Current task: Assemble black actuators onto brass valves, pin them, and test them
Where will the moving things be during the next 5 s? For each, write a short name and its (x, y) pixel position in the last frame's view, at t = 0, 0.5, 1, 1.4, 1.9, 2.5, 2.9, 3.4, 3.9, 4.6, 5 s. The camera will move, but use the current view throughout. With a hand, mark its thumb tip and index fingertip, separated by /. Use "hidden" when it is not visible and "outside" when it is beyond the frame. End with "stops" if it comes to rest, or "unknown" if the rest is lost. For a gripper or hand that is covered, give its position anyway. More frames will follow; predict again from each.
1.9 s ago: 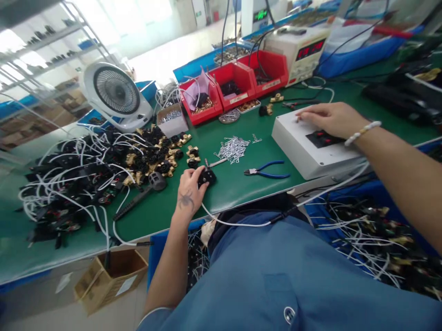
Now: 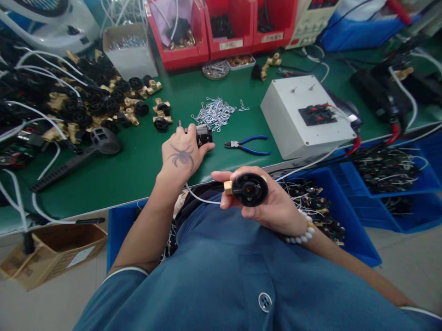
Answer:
black actuator with white cable: (202, 136) (191, 132) (193, 142) (196, 145) (199, 144) (222, 141) (222, 148) (223, 137) (214, 130) (205, 130) (213, 128)
brass valve with black collar: (247, 189) (240, 193) (228, 189) (227, 192) (238, 195) (248, 170) (247, 175) (253, 181) (240, 170) (227, 166) (230, 165)
left hand: (212, 143)/(196, 134) (172, 113)/(193, 121) (171, 134)/(187, 129) (163, 131)/(201, 130) (175, 132)/(198, 128) (237, 172)/(212, 116) (238, 171)/(225, 136) (248, 176)/(191, 107) (221, 144)/(201, 111) (191, 131)/(198, 116) (210, 136)/(209, 108)
right hand: (239, 215)/(235, 178) (237, 223)/(229, 187) (229, 214)/(219, 190) (229, 214)/(218, 190) (251, 215)/(227, 178) (252, 169)/(235, 155) (250, 177)/(232, 160) (250, 176)/(234, 169) (244, 173)/(231, 166) (232, 168)/(223, 156) (235, 153)/(223, 155)

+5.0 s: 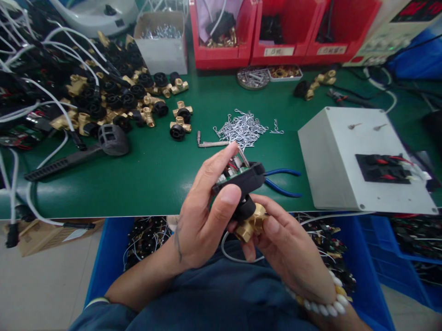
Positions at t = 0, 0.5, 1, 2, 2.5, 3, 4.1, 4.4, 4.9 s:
black actuator with white cable: (240, 179) (248, 165) (242, 166) (231, 175) (245, 184) (264, 192) (235, 178) (221, 179) (193, 156)
brass valve with black collar: (249, 217) (253, 197) (253, 197) (245, 204) (258, 223) (277, 236) (252, 202) (244, 203) (248, 205)
left hand: (232, 189)/(240, 145) (264, 220)/(240, 146) (253, 209)/(237, 155) (244, 213)/(223, 165) (266, 225)/(241, 169) (280, 234)/(257, 181) (249, 211)/(219, 148) (231, 185)/(218, 143) (164, 138)/(175, 123)
right hand: (261, 215)/(241, 200) (267, 191)/(248, 184) (293, 171)/(263, 162) (382, 96)/(385, 95) (379, 81)/(357, 89) (325, 162)/(267, 164) (242, 212)/(236, 182) (231, 208)/(231, 188) (246, 215)/(245, 188)

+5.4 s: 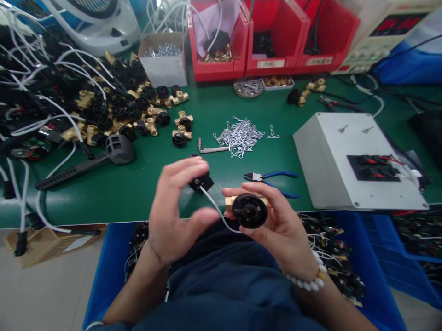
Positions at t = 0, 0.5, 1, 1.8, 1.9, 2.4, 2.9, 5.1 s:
brass valve with black collar: (247, 210) (225, 200) (197, 199) (144, 175) (143, 174) (215, 208) (225, 218) (211, 217)
L-shaped metal wrench: (211, 149) (209, 150) (239, 144) (243, 178) (247, 177) (257, 183) (247, 226) (256, 210)
right hand: (235, 228)/(243, 190) (218, 152)/(214, 150) (246, 150)/(242, 150) (243, 183)/(241, 179) (248, 181)/(244, 179) (257, 189)/(251, 177) (246, 223)/(229, 220) (266, 209)/(248, 197)

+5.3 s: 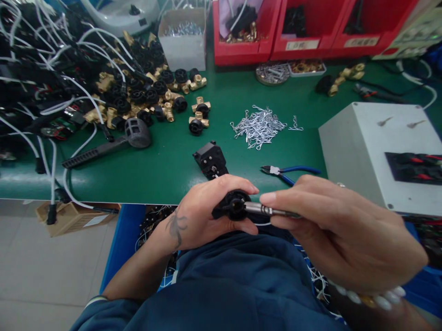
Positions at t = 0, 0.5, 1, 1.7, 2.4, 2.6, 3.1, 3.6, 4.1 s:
black actuator with white cable: (211, 161) (211, 161) (211, 161) (225, 164) (235, 166) (240, 164) (257, 172) (236, 159) (235, 158)
brass valve with black collar: (234, 204) (199, 182) (252, 190) (263, 176) (263, 176) (263, 176) (260, 177) (257, 177) (255, 178)
L-shaped metal wrench: (274, 211) (241, 150) (229, 132) stops
left hand: (263, 229)/(257, 196) (223, 193)/(211, 172) (199, 175)/(192, 144) (219, 153)/(223, 155) (210, 147)/(232, 148) (208, 149)/(237, 145) (215, 151)/(255, 159) (221, 158)/(231, 139) (219, 154)/(231, 140)
right hand: (271, 211)/(250, 203) (232, 155)/(230, 136) (261, 197)/(239, 182) (376, 122)/(392, 95) unknown

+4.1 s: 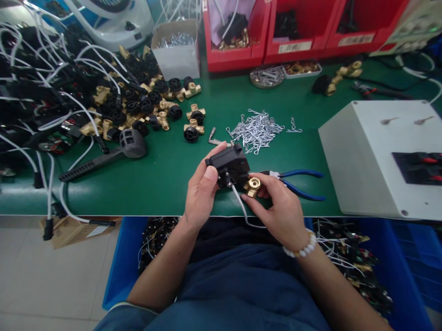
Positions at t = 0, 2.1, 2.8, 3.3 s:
black actuator with white cable: (229, 166) (220, 164) (197, 159) (229, 171)
brass valve with black collar: (252, 186) (245, 191) (250, 183) (248, 205)
left hand: (212, 164)/(225, 147) (201, 161)/(214, 141) (171, 155)/(188, 132) (221, 192)/(218, 138)

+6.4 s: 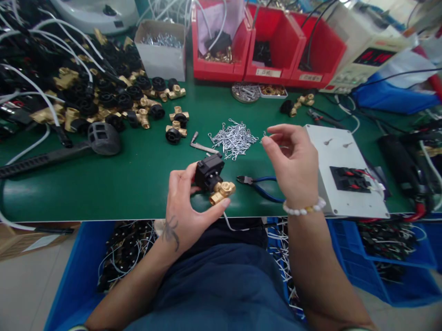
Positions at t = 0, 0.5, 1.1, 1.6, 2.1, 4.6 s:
black actuator with white cable: (209, 172) (212, 175) (231, 184) (230, 186) (230, 187) (225, 175)
brass valve with black collar: (221, 190) (223, 194) (242, 216) (242, 217) (241, 216) (231, 198)
silver cotter pin: hidden hidden (254, 196) (237, 197) (233, 201) (227, 184)
left hand: (225, 199)/(205, 165) (226, 201)/(207, 164) (251, 225)/(231, 174) (249, 223)/(228, 175) (244, 223)/(231, 174) (234, 206)/(223, 164)
right hand: (256, 143)/(257, 138) (244, 159)/(242, 160) (261, 190)/(256, 176) (249, 189)/(239, 191) (243, 193)/(234, 202) unknown

